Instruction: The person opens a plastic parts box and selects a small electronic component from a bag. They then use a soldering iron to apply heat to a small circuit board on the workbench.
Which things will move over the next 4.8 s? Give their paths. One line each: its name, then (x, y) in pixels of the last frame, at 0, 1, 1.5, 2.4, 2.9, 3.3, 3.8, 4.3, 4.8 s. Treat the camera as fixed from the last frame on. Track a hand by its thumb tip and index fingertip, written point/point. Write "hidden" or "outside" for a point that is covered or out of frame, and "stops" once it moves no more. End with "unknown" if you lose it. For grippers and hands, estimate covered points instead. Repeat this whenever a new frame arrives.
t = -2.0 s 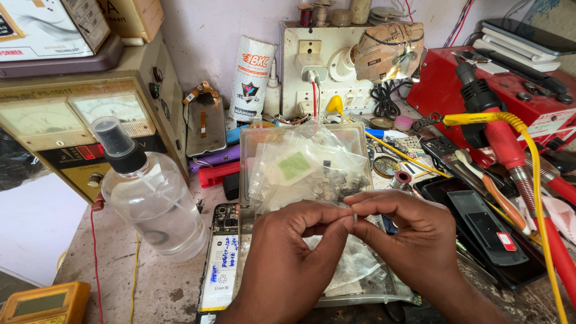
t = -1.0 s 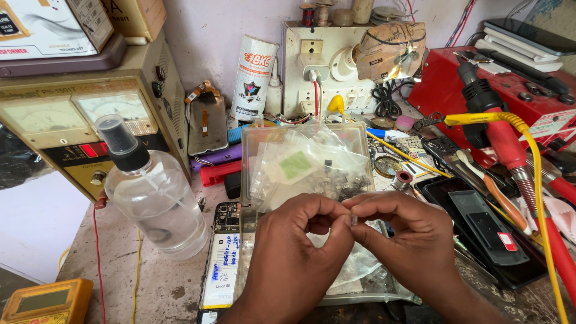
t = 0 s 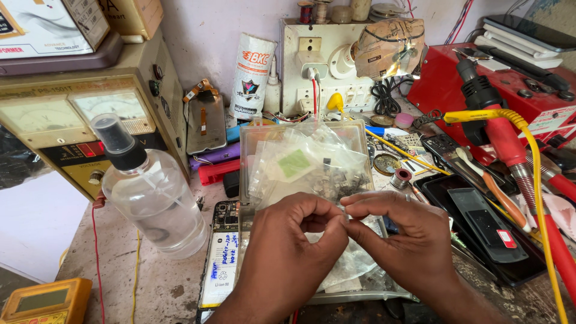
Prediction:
translucent plastic parts box: (311, 203) (311, 203) (311, 203) (311, 203) (311, 203) (311, 203) (306, 205) (311, 210) (313, 215)
tiny metal electronic component: (347, 216) (346, 215) (357, 210) (350, 216) (346, 220) hidden hidden hidden hidden
left hand: (343, 223)/(338, 220) (339, 231)/(340, 214) (337, 242)/(341, 222) (342, 225)/(344, 216) (341, 226)/(334, 218) (280, 174)/(269, 139) (278, 177)/(265, 149) (276, 166)/(237, 139) (266, 162)/(228, 135)
right hand: (348, 225)/(353, 210) (362, 213)/(354, 200) (366, 207)/(348, 190) (430, 268)/(423, 245) (355, 241)/(352, 203) (400, 221)/(406, 211) (373, 265)/(386, 250) (330, 197)/(352, 124) (317, 199)/(321, 158)

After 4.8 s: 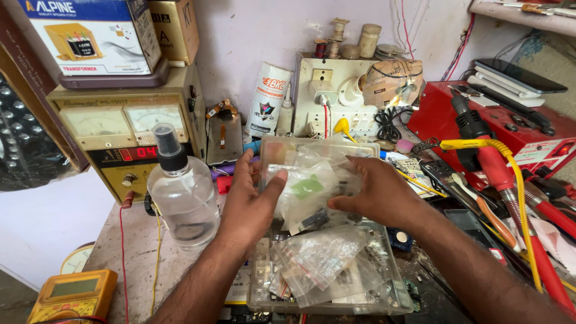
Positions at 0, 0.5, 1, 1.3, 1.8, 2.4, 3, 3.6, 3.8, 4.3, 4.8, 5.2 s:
translucent plastic parts box: (320, 227) (324, 229) (321, 228) (323, 229) (325, 233) (321, 231) (332, 229) (329, 257) (329, 255) (354, 243) (387, 231) (429, 234)
bunch of clear parts bags with green label: (315, 189) (310, 197) (311, 261) (317, 271) (317, 271) (317, 271) (317, 271) hidden hidden hidden hidden hidden
flat parts packets with white card: hidden (308, 197) (308, 197) (308, 197) (303, 203) (324, 232) (330, 232) (339, 233) (347, 232) (376, 217) (426, 206) (466, 211)
left hand: (283, 174)/(250, 150) (269, 172)/(255, 152) (276, 173)/(250, 149) (275, 178)/(248, 154) (265, 172)/(248, 153) (263, 172)/(262, 148) (270, 178)/(287, 166) (288, 276)/(281, 252) (283, 281)/(259, 251) (304, 254)/(270, 207) (364, 273)/(368, 231) (382, 271)/(391, 235)
right hand: (325, 208)/(329, 175) (328, 208)/(324, 185) (333, 303)/(327, 243) (331, 234)/(323, 198) (315, 220)/(315, 182) (326, 299)/(327, 227) (324, 293)/(336, 259) (432, 277)/(440, 268) (400, 270)/(412, 249) (447, 261)/(447, 224) (505, 272)/(477, 240) (564, 311)/(531, 254)

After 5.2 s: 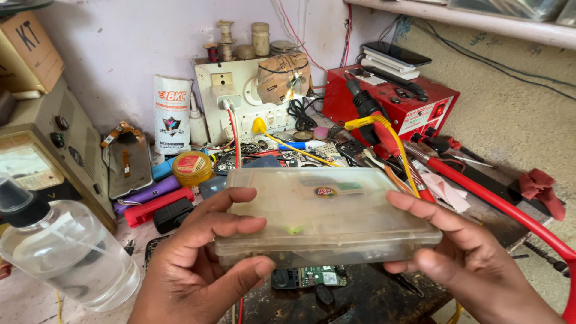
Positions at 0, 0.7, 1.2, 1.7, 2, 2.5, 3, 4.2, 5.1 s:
translucent plastic parts box: (324, 212) outside hidden hidden hidden hidden hidden hidden hidden
left hand: (263, 267)/(260, 230) (487, 99)/outside (452, 292)/(450, 253) (391, 246)/(394, 218) (359, 227)/(359, 214) (296, 305)/(311, 245) (286, 297)/(290, 255) (318, 242)/(322, 237) (315, 235)/(311, 237)
right hand: (420, 250)/(397, 207) outside outside outside (437, 227)/(438, 212) (383, 240)/(389, 229) (362, 254)/(364, 243) (329, 248)/(327, 241) (268, 185)/(262, 151)

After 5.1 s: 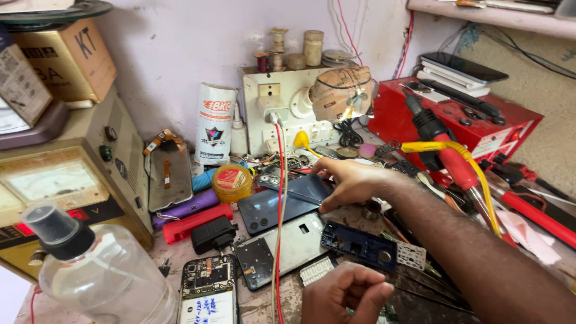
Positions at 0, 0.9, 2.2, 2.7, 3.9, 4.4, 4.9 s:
tiny metal electronic component: hidden hidden (418, 302) (424, 317) (422, 319) (421, 318) (418, 316)
small thin metal blade: hidden hidden (422, 299) (429, 317) (429, 319) (427, 317) (426, 315)
phone frame with dark blue back panel: (299, 186) (297, 199) stops
left hand: (385, 283)/(378, 284) (354, 255)/(354, 240) (408, 308)/(411, 295) (412, 315)/(415, 304) (413, 323)/(415, 311) stops
right hand: (324, 213)/(315, 173) (307, 164)/(303, 163) (438, 317)/(430, 295) outside/(444, 319) outside outside/(442, 323) outside/(440, 323)

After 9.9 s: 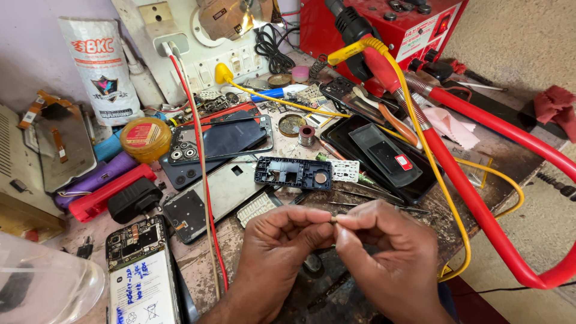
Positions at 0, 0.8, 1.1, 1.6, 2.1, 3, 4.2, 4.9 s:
left hand: (326, 227)/(328, 219) (321, 224)/(322, 213) (322, 224)/(323, 215) (325, 224)/(326, 215) (327, 227)/(327, 216) (320, 223)/(325, 213) stops
right hand: (343, 234)/(344, 227) (337, 225)/(340, 220) (338, 221)/(342, 217) (339, 226)/(343, 219) (342, 225)/(346, 220) (344, 222)/(345, 217) (344, 221)/(339, 213) (345, 220)/(338, 214)

